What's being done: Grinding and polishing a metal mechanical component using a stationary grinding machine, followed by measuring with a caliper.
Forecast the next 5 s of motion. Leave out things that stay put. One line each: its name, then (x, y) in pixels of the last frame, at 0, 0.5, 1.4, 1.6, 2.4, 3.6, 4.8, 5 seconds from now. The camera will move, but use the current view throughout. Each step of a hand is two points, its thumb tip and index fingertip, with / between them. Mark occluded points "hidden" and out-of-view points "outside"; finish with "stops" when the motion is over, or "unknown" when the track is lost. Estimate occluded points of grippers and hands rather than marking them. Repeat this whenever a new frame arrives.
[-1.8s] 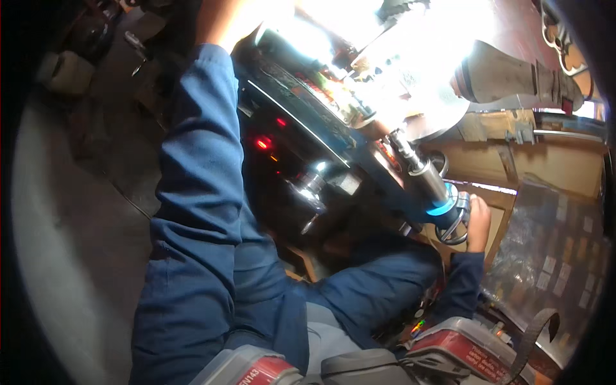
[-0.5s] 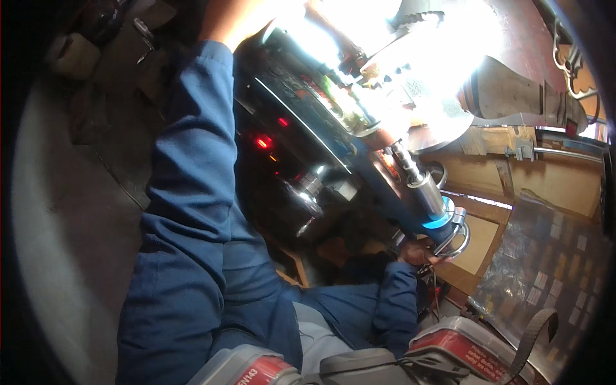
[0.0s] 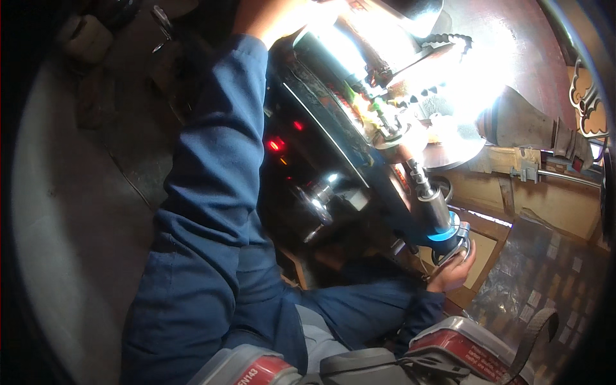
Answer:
right hand: (468, 251)/(473, 243) (453, 214)/(441, 218) (434, 205)/(423, 210) (457, 215)/(446, 218) (457, 260)/(467, 255) (460, 258)/(467, 257) (441, 256)/(454, 266) (432, 250)/(452, 265)

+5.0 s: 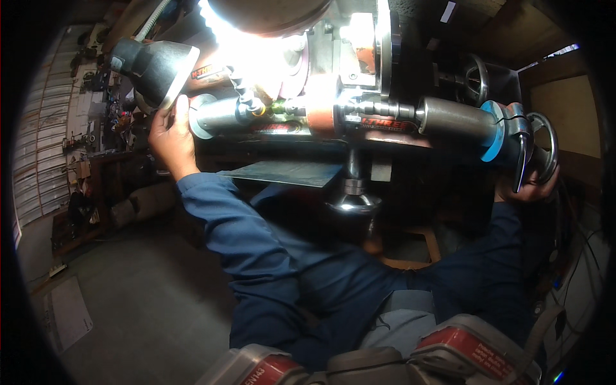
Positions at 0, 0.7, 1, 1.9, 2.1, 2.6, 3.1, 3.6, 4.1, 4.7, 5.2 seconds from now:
right hand: (515, 158)/(554, 158) (550, 132)/(552, 116) (542, 101)/(537, 93) (537, 176)/(554, 165) (537, 172)/(555, 163) (551, 149)/(555, 128) (537, 104)/(531, 102) (536, 95)/(530, 102) (516, 164)/(550, 171) (547, 118)/(543, 104) (537, 105)/(532, 99)

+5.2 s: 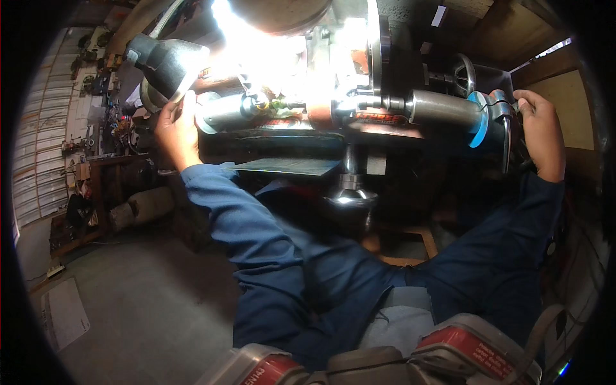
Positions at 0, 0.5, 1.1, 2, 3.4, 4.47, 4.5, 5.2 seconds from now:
spoked metal handwheel: (520, 134) (520, 134) (525, 132) (525, 131) (521, 136) (526, 133) (525, 133) (530, 141)
metal camshaft in spindle fixture: (322, 101) (322, 101) (320, 101) (322, 100) (320, 103) (327, 106) (326, 105) (350, 98)
right hand: (523, 97)/(519, 92) (518, 95)/(516, 96) (536, 143)/(545, 128) (537, 131)/(539, 116) (516, 97)/(513, 101) (536, 123)/(532, 105) (536, 127)/(533, 107) (525, 93)/(515, 96)

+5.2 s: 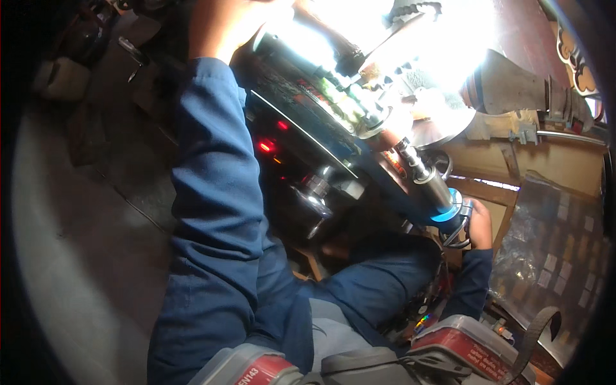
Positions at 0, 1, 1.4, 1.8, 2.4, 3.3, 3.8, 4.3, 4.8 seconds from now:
spoked metal handwheel: (456, 231) (460, 229) (458, 218) (461, 240) stops
steel vernier caliper: hidden hidden hidden hidden hidden (462, 296) (474, 233) (481, 246) (475, 257)
metal camshaft in spindle fixture: (388, 132) (403, 126) (382, 116) (342, 81) (359, 116) (379, 150) (384, 141) stops
left hand: outside outside outside outside outside (275, 9)/(265, 0) stops
right hand: (471, 203)/(462, 200) (479, 221)/(480, 212) (475, 200)/(475, 195) (408, 274)/(430, 267) (424, 272)/(431, 271) (459, 298)/(457, 301) (457, 255)/(437, 243) (467, 242)/(464, 250) (449, 275)/(437, 245)

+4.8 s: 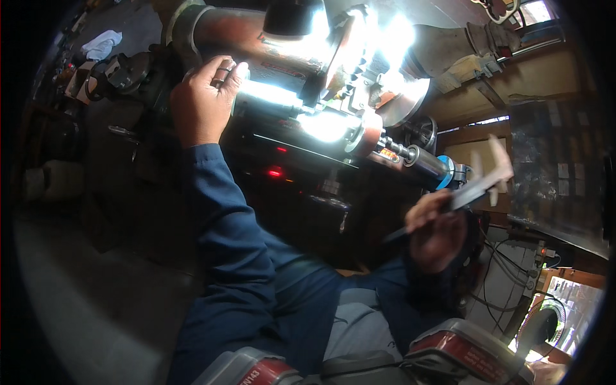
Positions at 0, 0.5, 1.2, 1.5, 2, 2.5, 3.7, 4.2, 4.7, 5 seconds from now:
steel vernier caliper: (472, 192) (346, 158) (337, 153) (344, 151) (344, 154) hidden (415, 175) (404, 184) stops
left hand: (243, 67)/(228, 62) (242, 72)/(228, 66) (240, 74)/(228, 66) (236, 77)/(227, 65) (241, 76)/(227, 66) (240, 75)/(229, 67) (232, 78)/(225, 66) (227, 76)/(221, 66) stops
right hand: (456, 214)/(438, 195) (347, 181)/(325, 181) (341, 173)/(318, 180) (355, 169)/(330, 182) (351, 176)/(324, 188) unknown

